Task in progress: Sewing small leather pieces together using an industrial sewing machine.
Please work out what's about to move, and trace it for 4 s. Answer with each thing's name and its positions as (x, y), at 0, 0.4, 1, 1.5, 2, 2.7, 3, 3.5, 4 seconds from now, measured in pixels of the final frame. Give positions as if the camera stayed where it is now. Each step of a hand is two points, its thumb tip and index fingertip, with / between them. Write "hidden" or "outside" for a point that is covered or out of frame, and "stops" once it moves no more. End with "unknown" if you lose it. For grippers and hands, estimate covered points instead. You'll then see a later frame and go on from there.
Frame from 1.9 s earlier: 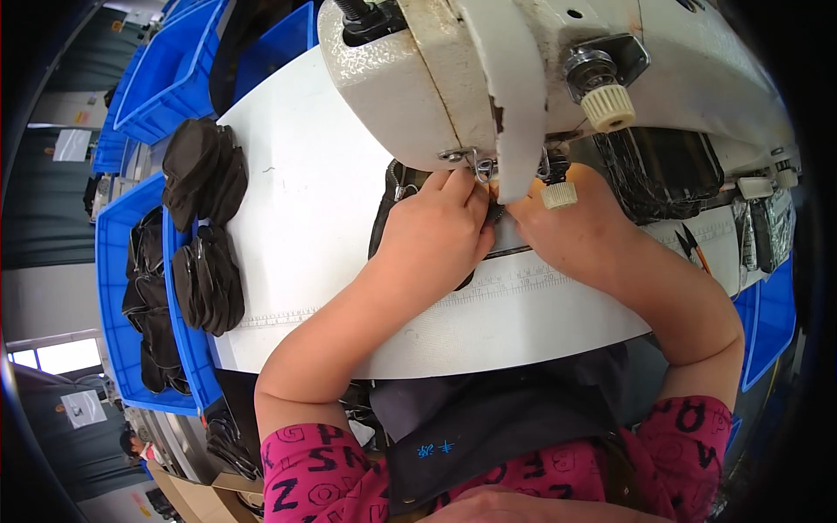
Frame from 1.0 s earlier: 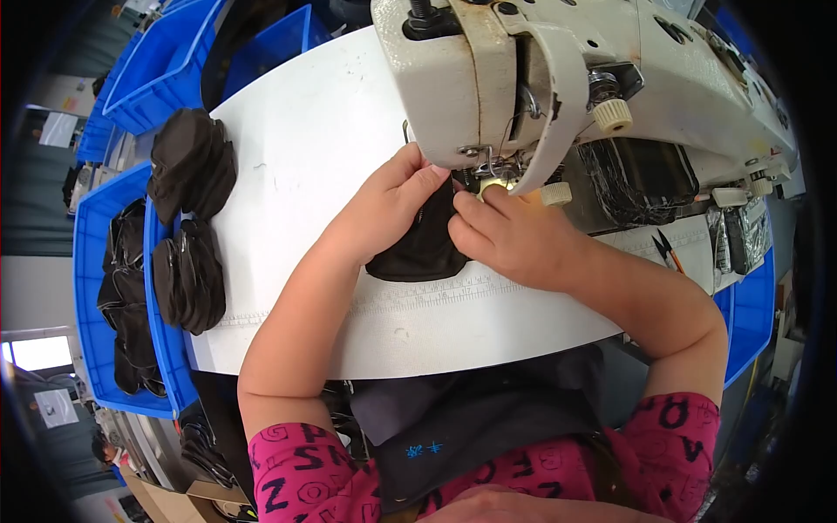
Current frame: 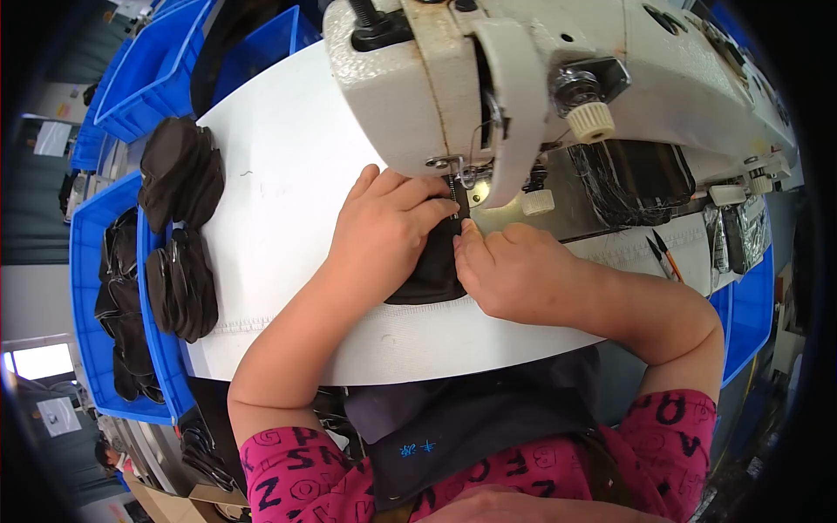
dark zip pouch with grey lining: (421, 241) (419, 241) (425, 210) (423, 204) (421, 192) (262, 357) (274, 377) hidden hidden
plaid fabric panel: (641, 174) (641, 174) (641, 174) (641, 174) (641, 174) (641, 174) (641, 174) (621, 163) (414, 308)
left hand: (421, 223)/(441, 203) (440, 239)/(449, 205) (422, 211)/(439, 173) (424, 200)/(433, 183) (403, 186)/(407, 157) (219, 346)/(228, 309) (236, 372)/(244, 351) (247, 387)/(244, 374) (176, 287)/(175, 285)
right hand: (487, 266)/(468, 239) (492, 269)/(473, 239) (487, 244)/(472, 218) (488, 238)/(471, 216) (483, 221)/(464, 204) (530, 185)/(517, 167) (631, 128)/(634, 109) (641, 143)/(643, 140) (452, 306)/(427, 270)

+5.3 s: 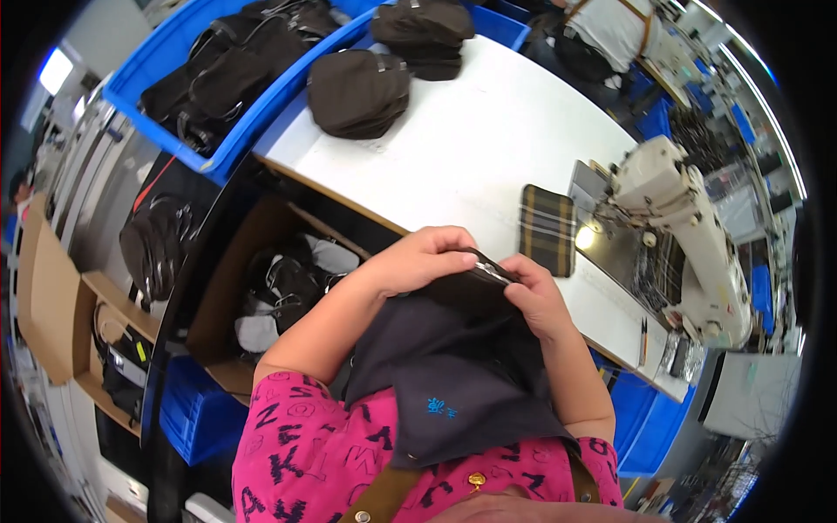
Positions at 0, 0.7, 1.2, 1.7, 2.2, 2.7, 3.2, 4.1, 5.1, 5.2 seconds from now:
dark brown zip pouch: (468, 280) (514, 323) (480, 288) (494, 303) (498, 320) (503, 309) (514, 283) (541, 238) stops
plaid fabric panel: (547, 230) (547, 230) (547, 230) (547, 230) (547, 230) (547, 230) (547, 231) (545, 271) hidden hidden
left hand: (473, 259)/(476, 265) (482, 317)/(476, 321) (446, 230)/(469, 248) (503, 269)/(501, 267) (517, 278)/(495, 295) (507, 272)/(494, 280) (516, 244)/(513, 250) (571, 227)/(569, 222) (567, 224)/(565, 213) (567, 224)/(565, 213)
right hand: (495, 289)/(490, 276) (561, 297)/(559, 312) (504, 314)/(494, 307) (517, 300)/(505, 311) (518, 311)/(512, 333) (522, 310)/(516, 327) (563, 263)/(560, 256) (571, 274)/(575, 265) (562, 292)/(567, 272) (562, 292)/(567, 272)

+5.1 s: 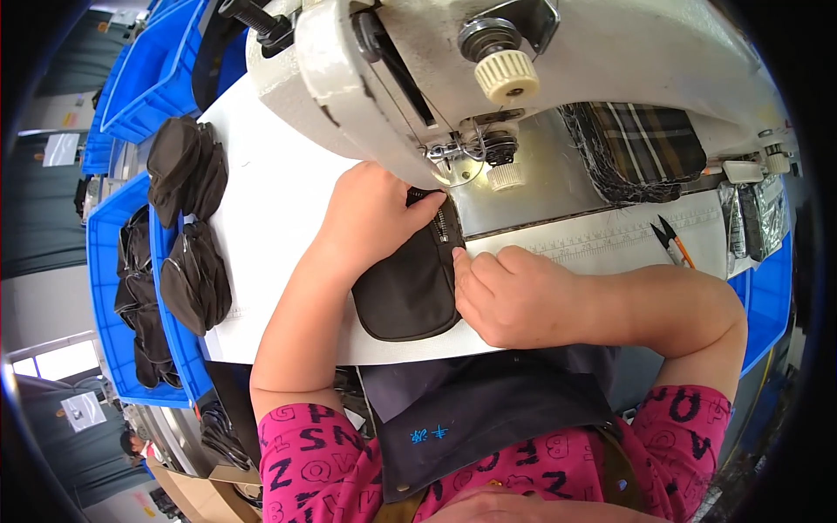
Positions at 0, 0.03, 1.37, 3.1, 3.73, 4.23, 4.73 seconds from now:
dark brown zip pouch: (407, 272) (406, 272) (406, 221) (400, 190) (394, 181) (390, 171) (388, 164)
left hand: (434, 197)/(422, 184) (434, 196)/(421, 184) (432, 142)/(436, 111) (444, 237)/(452, 187) (436, 226)/(443, 184) (439, 210)/(444, 171) (435, 190)/(441, 166)
right hand: (490, 294)/(473, 269) (489, 294)/(473, 268) (492, 245)/(472, 219) (482, 249)/(490, 230) (474, 250)/(475, 225) (471, 242)/(465, 209) (466, 241)/(460, 200)

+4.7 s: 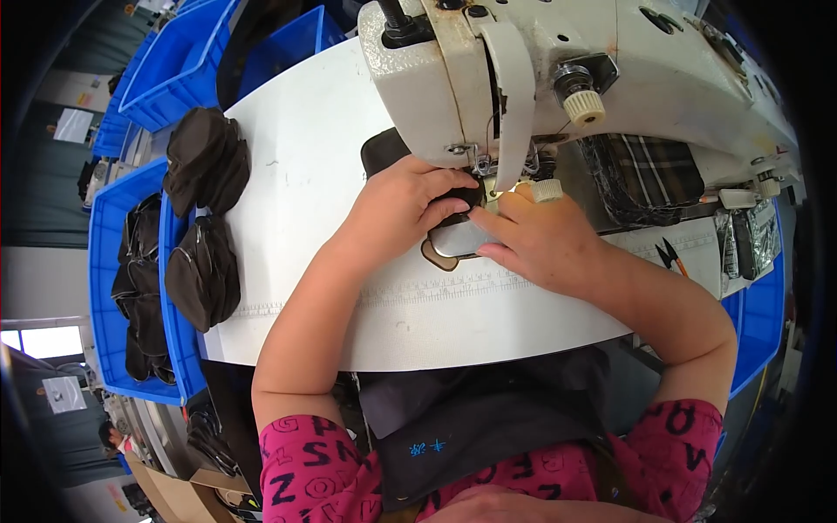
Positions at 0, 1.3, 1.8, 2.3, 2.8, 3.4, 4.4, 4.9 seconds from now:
left hand: (460, 206)/(468, 184) (464, 197)/(465, 181) (449, 206)/(454, 180) (425, 207)/(430, 186) (428, 217)/(444, 192) (433, 220)/(458, 198) (449, 211)/(475, 194) (445, 218)/(468, 189)
right hand: (485, 257)/(483, 217) (477, 254)/(481, 213) (477, 252)/(477, 204) (473, 257)/(472, 203) (469, 257)/(463, 208) (466, 266)/(474, 218) (503, 209)/(499, 199) (511, 220)/(508, 214)

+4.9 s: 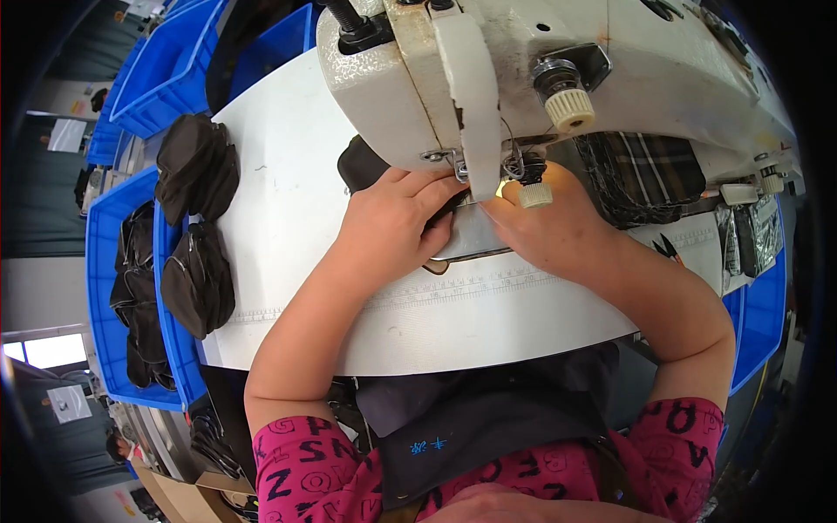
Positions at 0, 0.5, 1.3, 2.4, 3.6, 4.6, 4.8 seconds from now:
dark brown zip pouch: (399, 179) (396, 195) (395, 181) (388, 183) (399, 204) (402, 209) (404, 212)
left hand: (436, 218)/(458, 189) (449, 214)/(457, 190) (423, 222)/(433, 186) (435, 236)/(459, 192) (446, 241)/(468, 194) (451, 240)/(471, 203) (454, 238)/(473, 201)
right hand: (505, 218)/(501, 213) (505, 220)/(508, 222) (496, 232)/(479, 211) (460, 296)/(438, 249) (473, 305)/(475, 267) (495, 268)/(479, 244) (502, 274)/(481, 246)

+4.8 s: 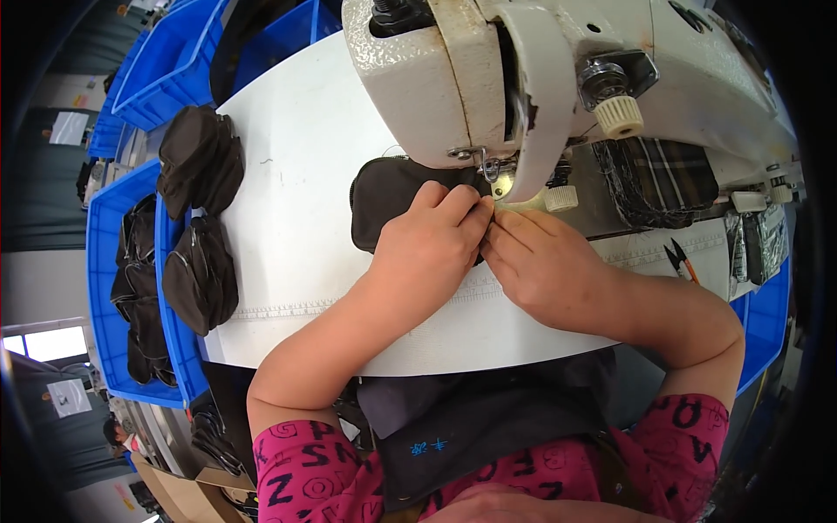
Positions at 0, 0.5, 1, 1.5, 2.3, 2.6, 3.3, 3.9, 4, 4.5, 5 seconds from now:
dark brown zip pouch: (416, 209) (415, 199) (414, 196) (415, 191) (415, 178) (417, 180) (427, 168) (428, 156) (430, 154) (430, 158) (426, 166)
left hand: (467, 237)/(488, 200) (460, 230)/(478, 191) (463, 237)/(480, 202) (460, 222)/(463, 192) (462, 201)/(464, 166) (457, 196)/(469, 172) (490, 194)/(477, 174) (501, 184)/(481, 171) (500, 185)/(479, 169) (491, 184)/(480, 168) (492, 192)/(495, 177)
right hand: (515, 274)/(495, 245) (512, 253)/(491, 224) (511, 257)/(489, 232) (513, 242)/(488, 218) (502, 186)/(496, 174) (498, 186)/(497, 173) (508, 180)/(499, 158) (516, 162)/(506, 143) (515, 164)/(506, 146) (513, 171)/(506, 155) (512, 187)/(519, 181)

